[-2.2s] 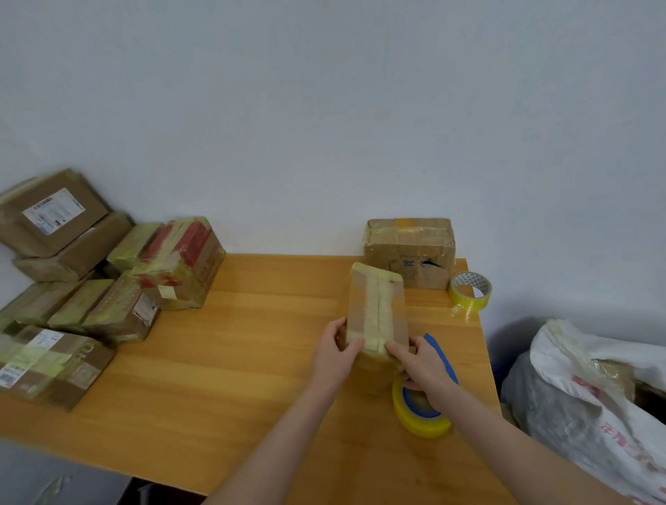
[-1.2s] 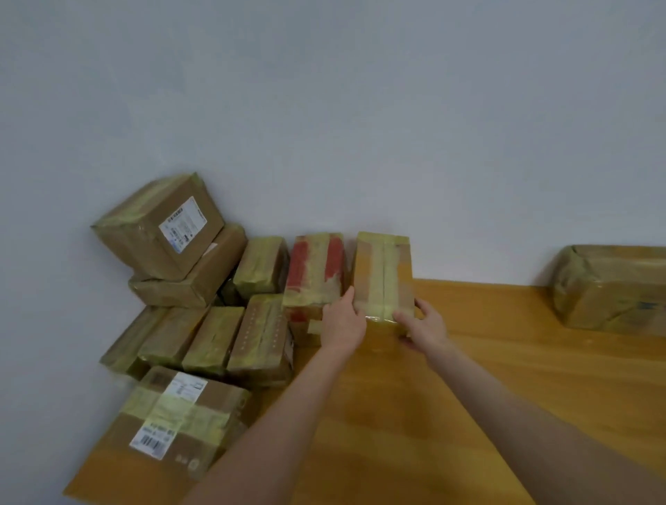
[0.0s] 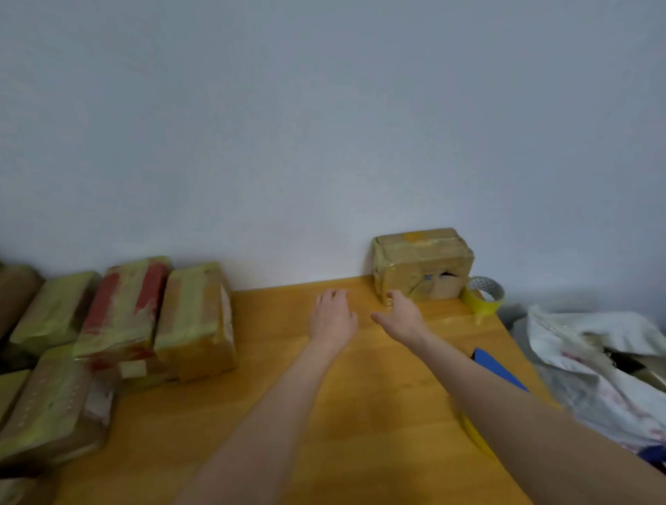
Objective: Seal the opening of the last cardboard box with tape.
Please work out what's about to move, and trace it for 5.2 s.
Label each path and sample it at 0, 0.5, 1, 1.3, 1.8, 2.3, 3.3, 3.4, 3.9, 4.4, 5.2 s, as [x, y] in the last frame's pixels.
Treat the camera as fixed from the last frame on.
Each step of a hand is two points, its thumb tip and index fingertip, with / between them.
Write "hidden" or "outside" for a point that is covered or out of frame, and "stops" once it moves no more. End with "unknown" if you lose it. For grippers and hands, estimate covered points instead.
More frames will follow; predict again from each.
worn cardboard box with torn side: [421, 266] [418, 265] [378, 289] [383, 328] [402, 373] [405, 386] [414, 386] [412, 387] [416, 391] [419, 386] [442, 403]
blue tape dispenser with yellow roll: [491, 396] [491, 396] [491, 396] [491, 396] [491, 396] [491, 396] [491, 396] [491, 396] [491, 396] [503, 405] [483, 334]
left hand: [352, 308]/[344, 286] [410, 277]/[388, 259] [360, 267]/[329, 268] [367, 305]/[336, 309] [379, 353]/[345, 346] [387, 382]/[357, 354] [413, 397]/[360, 346] [409, 396]/[348, 350] [394, 404]/[348, 355] [401, 410]/[372, 362] [398, 392]/[369, 360]
right hand: [371, 311]/[389, 290] [446, 273]/[468, 255] [421, 268]/[429, 270] [424, 303]/[439, 308] [449, 350]/[466, 354] [461, 361]/[462, 357] [472, 362]/[479, 341] [457, 374]/[465, 350] [462, 385]/[470, 371] [508, 418]/[527, 415] [503, 348]/[473, 314]

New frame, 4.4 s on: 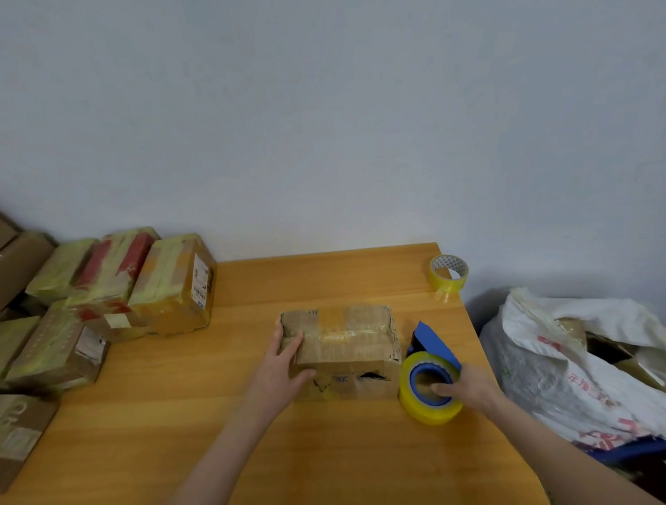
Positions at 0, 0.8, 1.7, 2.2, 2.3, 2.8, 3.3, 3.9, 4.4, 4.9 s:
worn cardboard box with torn side: [340, 350] [346, 365] [340, 365] [340, 365] [340, 365] [345, 366] [345, 362] [332, 361] [331, 364] [324, 363]
blue tape dispenser with yellow roll: [432, 376] [376, 302] [367, 306] [366, 323] [365, 324] [366, 325] [388, 320] [378, 327] [404, 334] [397, 333]
left hand: [317, 369]/[300, 326] [310, 352]/[295, 324] [245, 311]/[251, 324] [271, 341]/[276, 352] [280, 341]/[286, 347] [333, 369]/[312, 317] [327, 367]/[315, 321] [320, 369]/[314, 324] [317, 369]/[315, 325] [338, 374]/[327, 326]
right hand: [431, 388]/[453, 387] [375, 313]/[371, 284] [364, 315]/[341, 280] [357, 330]/[342, 296] [354, 332]/[340, 295] [352, 333]/[343, 291] [371, 328]/[361, 294] [358, 333]/[363, 296] [392, 343]/[390, 304] [382, 344]/[381, 304]

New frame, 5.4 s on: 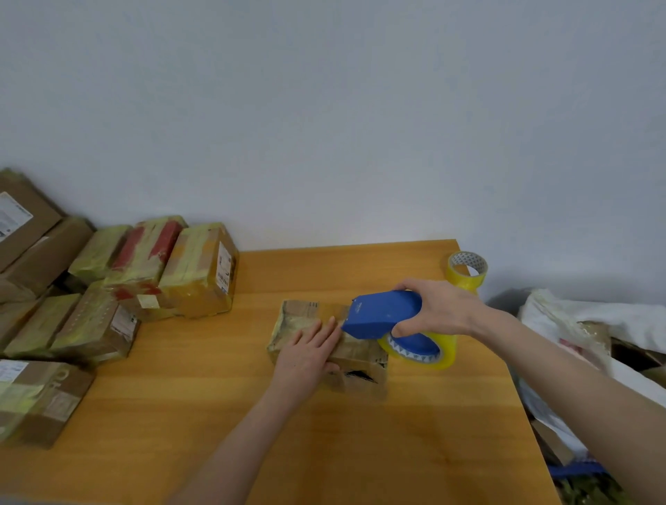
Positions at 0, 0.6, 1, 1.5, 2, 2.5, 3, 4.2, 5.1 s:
worn cardboard box with torn side: [330, 348] [329, 346] [322, 346] [323, 346] [321, 344] [322, 343] [324, 342] [321, 335] [338, 318]
blue tape dispenser with yellow roll: [402, 327] [419, 335] [408, 334] [426, 345] [420, 344] [442, 363] [438, 366] [434, 344] [412, 321]
left hand: [341, 361]/[341, 317] [361, 365]/[355, 319] [357, 362]/[356, 321] [352, 366]/[355, 323] [363, 365]/[367, 323] [358, 366]/[364, 321] [378, 368]/[373, 323] [358, 372]/[359, 332] [365, 356]/[346, 325]
right hand: [389, 334]/[388, 296] [414, 345]/[402, 304] [404, 348]/[396, 304] [434, 360]/[415, 328] [426, 365]/[409, 323] [455, 384]/[438, 349] [454, 398]/[429, 345] [422, 346]/[422, 324] [402, 328]/[413, 301]

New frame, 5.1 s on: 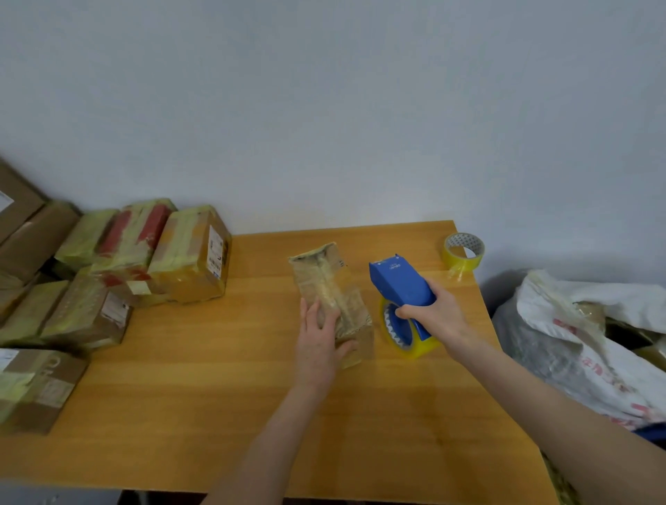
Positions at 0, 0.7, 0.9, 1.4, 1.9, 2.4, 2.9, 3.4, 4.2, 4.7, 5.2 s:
worn cardboard box with torn side: [331, 302] [362, 300] [362, 300] [358, 302] [358, 302] [358, 302] [358, 302] [358, 302] [344, 295] stops
blue tape dispenser with yellow roll: [406, 304] [428, 282] [432, 276] [405, 299] [392, 325] [464, 337] [444, 338] [431, 338] [433, 338] [447, 342] [447, 346]
left hand: [359, 339]/[340, 309] [361, 344]/[342, 290] [365, 330]/[335, 280] [352, 285]/[353, 295] [330, 304]/[330, 312] [294, 316]/[296, 328] [309, 322]/[308, 335] [323, 320]/[321, 309] [357, 353]/[357, 314] [355, 354]/[355, 316] [353, 358]/[351, 326]
right hand: [396, 311]/[407, 284] [429, 292]/[433, 263] [443, 291]/[434, 258] [430, 319]/[402, 273] [399, 335]/[378, 280] [469, 348]/[451, 298] [450, 357]/[434, 313] [437, 357]/[422, 311] [435, 360]/[414, 304] [450, 359]/[422, 310] [422, 350]/[407, 318]

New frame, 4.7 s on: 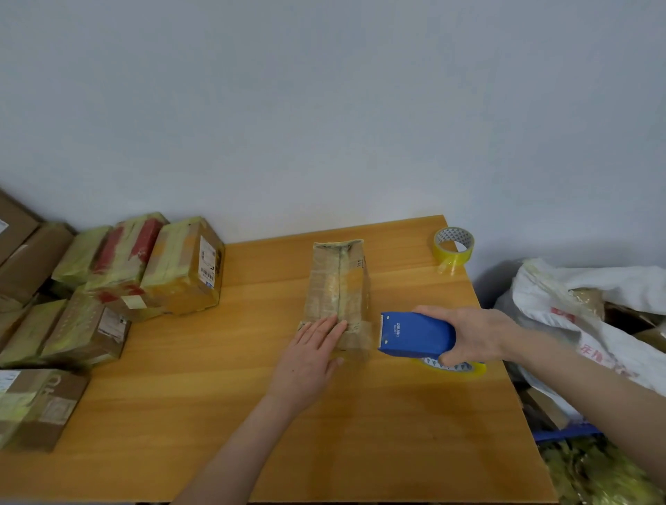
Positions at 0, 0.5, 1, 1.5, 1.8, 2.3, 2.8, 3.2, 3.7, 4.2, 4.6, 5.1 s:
worn cardboard box with torn side: [336, 295] [335, 296] [335, 297] [334, 294] [333, 297] [331, 302] [335, 300] [333, 299] [334, 297] [331, 297] [310, 296] [294, 309]
blue tape dispenser with yellow roll: [428, 340] [429, 344] [410, 336] [398, 345] stops
left hand: [343, 357]/[343, 318] [342, 361]/[341, 329] [355, 357]/[346, 331] [336, 353]/[331, 329] [338, 346]/[335, 311] [296, 322]/[291, 309] [313, 341]/[310, 332] [329, 339]/[305, 327] [316, 335]/[299, 298] [322, 333]/[330, 302] [314, 323]/[300, 295] [257, 318]/[233, 292]
right hand: [438, 357]/[409, 308] [410, 349]/[396, 317] [405, 322]/[415, 315] [355, 353]/[350, 316] [347, 357]/[341, 322] [350, 323]/[359, 294] [352, 331]/[366, 314] [348, 328]/[369, 310] [349, 326]/[351, 300] [349, 325]/[329, 308] [323, 359]/[307, 351] [330, 299]/[351, 256]

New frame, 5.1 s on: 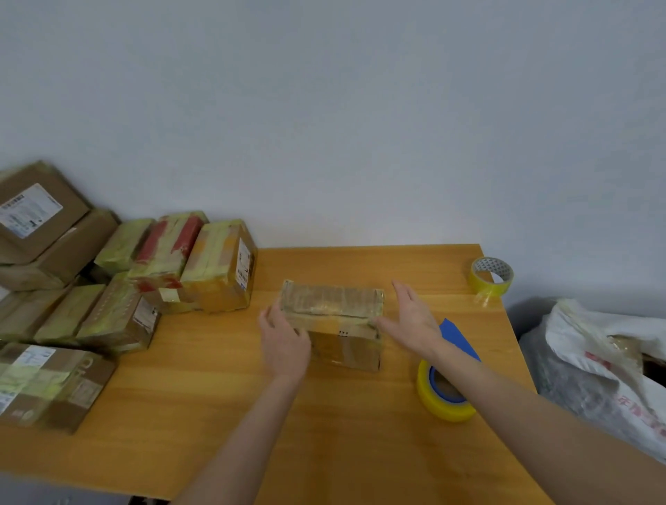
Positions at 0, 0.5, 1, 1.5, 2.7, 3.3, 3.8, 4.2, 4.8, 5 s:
worn cardboard box with torn side: [332, 322] [368, 316] [374, 318] [375, 318] [374, 323] [374, 323] [374, 323] [374, 323] [370, 319] [370, 317]
blue tape dispenser with yellow roll: [450, 377] [450, 377] [454, 371] [467, 385] [427, 346] [497, 368] [472, 369] [460, 368] [458, 377] [481, 384]
left hand: [296, 325]/[275, 297] [366, 335]/[334, 309] [373, 383]/[375, 340] [381, 355]/[383, 319] [364, 315]/[365, 327] [310, 338]/[310, 349] [326, 347]/[326, 360] [324, 342]/[326, 333] [384, 375]/[390, 337] [383, 374]/[389, 339]
right hand: [370, 315]/[393, 275] [375, 339]/[388, 330] [452, 382]/[475, 374] [446, 365]/[461, 365] [433, 347]/[416, 302] [488, 371]/[467, 318] [471, 386]/[454, 345] [461, 389]/[446, 343] [452, 392]/[438, 346] [469, 401]/[453, 349]

